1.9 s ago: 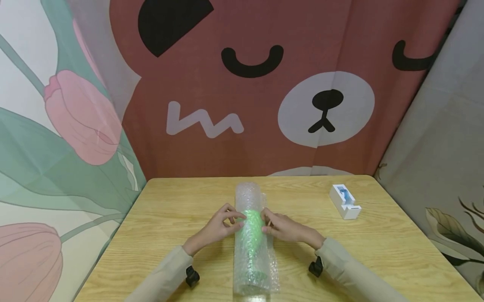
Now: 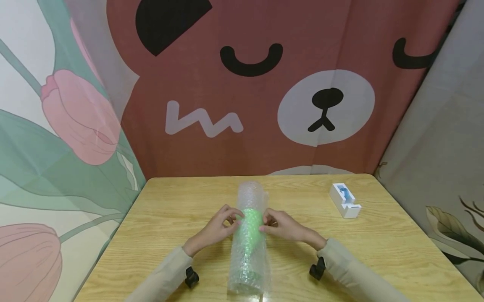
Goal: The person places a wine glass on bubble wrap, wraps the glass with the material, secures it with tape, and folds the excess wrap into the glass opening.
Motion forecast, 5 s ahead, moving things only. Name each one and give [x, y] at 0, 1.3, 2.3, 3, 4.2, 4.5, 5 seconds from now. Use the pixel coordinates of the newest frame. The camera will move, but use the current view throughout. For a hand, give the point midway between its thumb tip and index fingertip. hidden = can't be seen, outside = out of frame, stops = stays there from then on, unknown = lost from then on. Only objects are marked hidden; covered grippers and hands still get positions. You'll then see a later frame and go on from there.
right hand: [264, 228] [267, 218] [259, 216] [257, 217] stops

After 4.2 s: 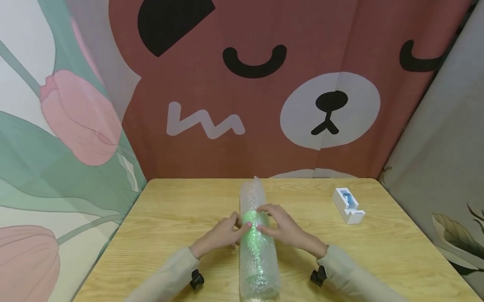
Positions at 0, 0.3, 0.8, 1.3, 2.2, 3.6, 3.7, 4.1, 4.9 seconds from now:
right hand: [259, 219] [258, 219] [255, 221] [256, 221] [274, 212] [342, 200] [346, 199] [359, 203] [359, 212]

